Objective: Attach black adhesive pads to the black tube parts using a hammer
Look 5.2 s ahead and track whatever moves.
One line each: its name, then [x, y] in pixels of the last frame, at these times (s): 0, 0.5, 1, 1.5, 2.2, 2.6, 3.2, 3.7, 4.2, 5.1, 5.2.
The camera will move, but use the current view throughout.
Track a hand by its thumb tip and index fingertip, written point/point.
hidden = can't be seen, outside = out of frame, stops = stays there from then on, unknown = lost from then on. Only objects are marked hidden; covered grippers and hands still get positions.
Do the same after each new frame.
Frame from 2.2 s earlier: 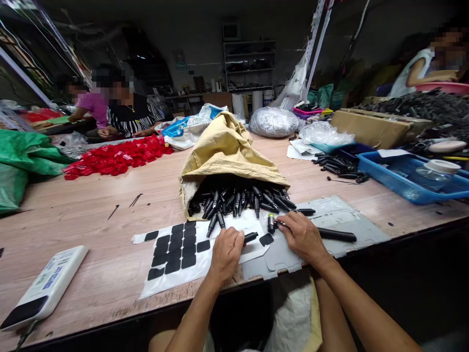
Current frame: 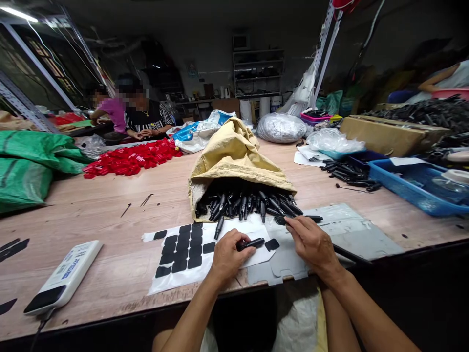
small hammer with black handle: [322, 242] [300, 254] [306, 256] [318, 242] [317, 241] [317, 242] [316, 241] [316, 242] [316, 245] [305, 257] [309, 254]
black tube part: [251, 243] [251, 245] [249, 245] [251, 237] [262, 258] hidden hidden hidden hidden hidden hidden
black tube part: [219, 227] [219, 227] [219, 227] [219, 227] [219, 227] [219, 227] [220, 226] [254, 244] stops
left hand: [251, 248]/[250, 243] [251, 249]/[251, 244] [251, 249]/[251, 244] [246, 233]/[243, 250] [258, 259]/[256, 271] [225, 326]/[226, 333] [222, 227]/[216, 228] [253, 248]/[252, 243] stops
right hand: [291, 228]/[282, 220] [271, 242]/[260, 233] [278, 240]/[268, 233] [285, 232]/[279, 228] [285, 232]/[279, 228] [284, 233]/[279, 228] [285, 232]/[280, 228] [285, 232]/[280, 228] [284, 230]/[276, 223] [275, 238]/[266, 234] [277, 236]/[269, 231]

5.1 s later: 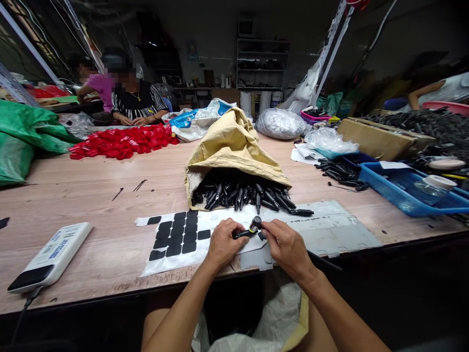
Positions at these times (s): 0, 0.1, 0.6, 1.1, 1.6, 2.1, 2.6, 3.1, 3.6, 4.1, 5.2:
small hammer with black handle: [295, 246] [299, 244] [302, 233] [302, 233] [302, 233] [302, 233] [303, 231] [303, 231] [302, 231] [300, 231] [297, 248]
black tube part: [243, 234] [246, 233] [245, 230] [246, 227] [253, 239] hidden hidden hidden hidden hidden hidden
black tube part: [303, 212] [303, 212] [303, 212] [303, 212] [303, 212] [303, 212] [295, 210] [286, 212] stops
black tube part: hidden hidden hidden hidden hidden hidden hidden [256, 203] [256, 202] [243, 237] [243, 237]
left hand: [245, 237]/[245, 233] [245, 236]/[245, 233] [245, 229]/[246, 233] [242, 224]/[242, 237] [249, 239]/[248, 250] [231, 316]/[230, 319] [244, 322]/[248, 322] [262, 277]/[264, 279] [258, 205]/[254, 205] [243, 239]/[243, 234] [243, 241]/[243, 237]
right hand: [269, 228]/[260, 224] [271, 226]/[263, 222] [275, 225]/[270, 221] [274, 225]/[270, 221] [274, 225]/[270, 221] [274, 226]/[270, 221] [298, 215]/[291, 201] [285, 215]/[280, 205] [280, 229]/[280, 225] [281, 225]/[278, 222] [271, 234]/[262, 223]

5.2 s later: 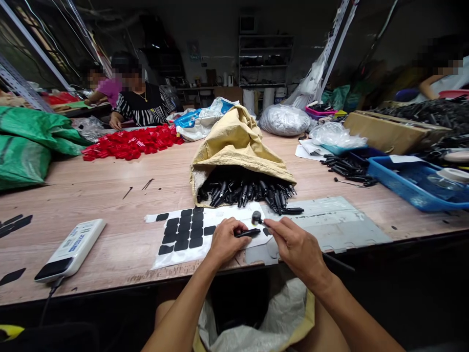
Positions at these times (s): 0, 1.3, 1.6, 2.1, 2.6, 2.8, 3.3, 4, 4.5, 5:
small hammer with black handle: [302, 243] [305, 231] [305, 232] [305, 233] [304, 232] [304, 232] [304, 233] [293, 245] [303, 242] [312, 238]
black tube part: [248, 233] [248, 230] [272, 305] hidden hidden hidden hidden hidden hidden hidden
black tube part: hidden hidden hidden hidden [222, 187] [243, 218] [248, 229] [243, 229] [247, 229] [247, 225]
left hand: [248, 237]/[248, 233] [243, 223]/[243, 239] [262, 293]/[261, 304] [257, 278]/[255, 281] [226, 191]/[221, 191] [244, 218]/[241, 215] [249, 232]/[249, 227] [248, 232]/[250, 229] [249, 232]/[249, 227] [244, 221]/[243, 234]
right hand: [275, 229]/[266, 219] [281, 223]/[277, 219] [281, 223]/[277, 218] [281, 224]/[277, 219] [281, 223]/[277, 218] [281, 223]/[277, 218] [283, 223]/[276, 216] [270, 232]/[260, 223] [277, 229]/[270, 220] [285, 227]/[282, 221]

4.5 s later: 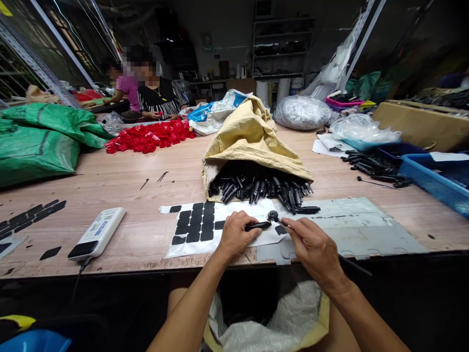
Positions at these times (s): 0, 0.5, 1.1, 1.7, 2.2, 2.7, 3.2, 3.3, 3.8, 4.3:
small hammer with black handle: [318, 244] [327, 240] [328, 239] [328, 240] [328, 240] [331, 241] [328, 238] [328, 237] [313, 245] [316, 251]
black tube part: hidden hidden hidden [230, 196] [231, 196] [245, 208] [261, 229] stops
left hand: [259, 229]/[259, 225] [255, 217]/[253, 231] [256, 218]/[255, 232] [259, 310]/[260, 307] [237, 199]/[234, 197] [253, 213]/[249, 211] [263, 234]/[263, 228] stops
right hand: [290, 228]/[282, 219] [298, 226]/[295, 220] [299, 226]/[296, 220] [299, 226]/[296, 221] [300, 226]/[296, 220] [300, 226]/[296, 220] [300, 225]/[296, 220] [300, 224]/[296, 218] [288, 232]/[278, 219] [292, 231]/[281, 220]

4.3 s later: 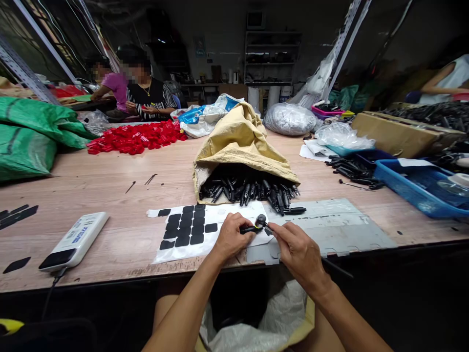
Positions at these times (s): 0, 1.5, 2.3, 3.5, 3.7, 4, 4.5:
small hammer with black handle: [303, 249] [311, 237] [311, 236] [298, 240] [295, 247] [302, 248] [311, 236]
black tube part: hidden [218, 194] [220, 193] [249, 225] stops
left hand: [252, 234]/[255, 229] [236, 311]/[238, 311] [221, 198]/[219, 198] [250, 230]/[252, 225] [250, 230]/[252, 226] [250, 230]/[251, 225] [246, 232]/[247, 225]
right hand: [281, 231]/[271, 221] [286, 224]/[282, 219] [286, 223]/[282, 218] [276, 227]/[267, 216] [273, 229]/[262, 221] [278, 228]/[269, 219] [284, 222]/[281, 217]

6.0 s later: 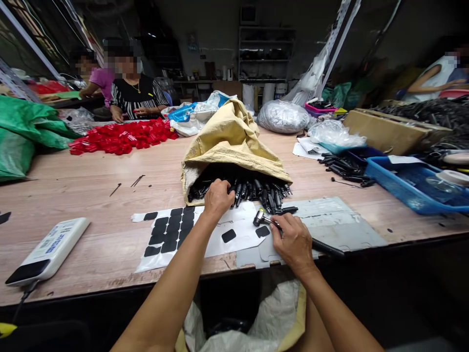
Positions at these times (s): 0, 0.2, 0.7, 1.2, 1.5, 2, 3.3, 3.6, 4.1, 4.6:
small hammer with black handle: [299, 236] [299, 235] [300, 236] [285, 244] [282, 245] [287, 247] [295, 237] stops
black tube part: [229, 189] [227, 191] [238, 229] [237, 229] [238, 229] [236, 229] hidden hidden hidden hidden
black tube part: hidden hidden hidden hidden hidden hidden hidden hidden [263, 196] [235, 229]
left hand: [232, 191]/[231, 188] [229, 194]/[229, 191] [238, 233]/[240, 227] [238, 232]/[240, 226] [238, 233]/[241, 227] [237, 233]/[240, 226] [235, 305]/[237, 309] [252, 298]/[249, 302] [265, 199]/[261, 196] [233, 232]/[235, 228]
right hand: [275, 224]/[272, 220] [275, 225]/[273, 220] [273, 224]/[272, 220] [263, 227]/[257, 218] [258, 231]/[249, 219] [264, 229]/[257, 220] [271, 224]/[268, 219] stops

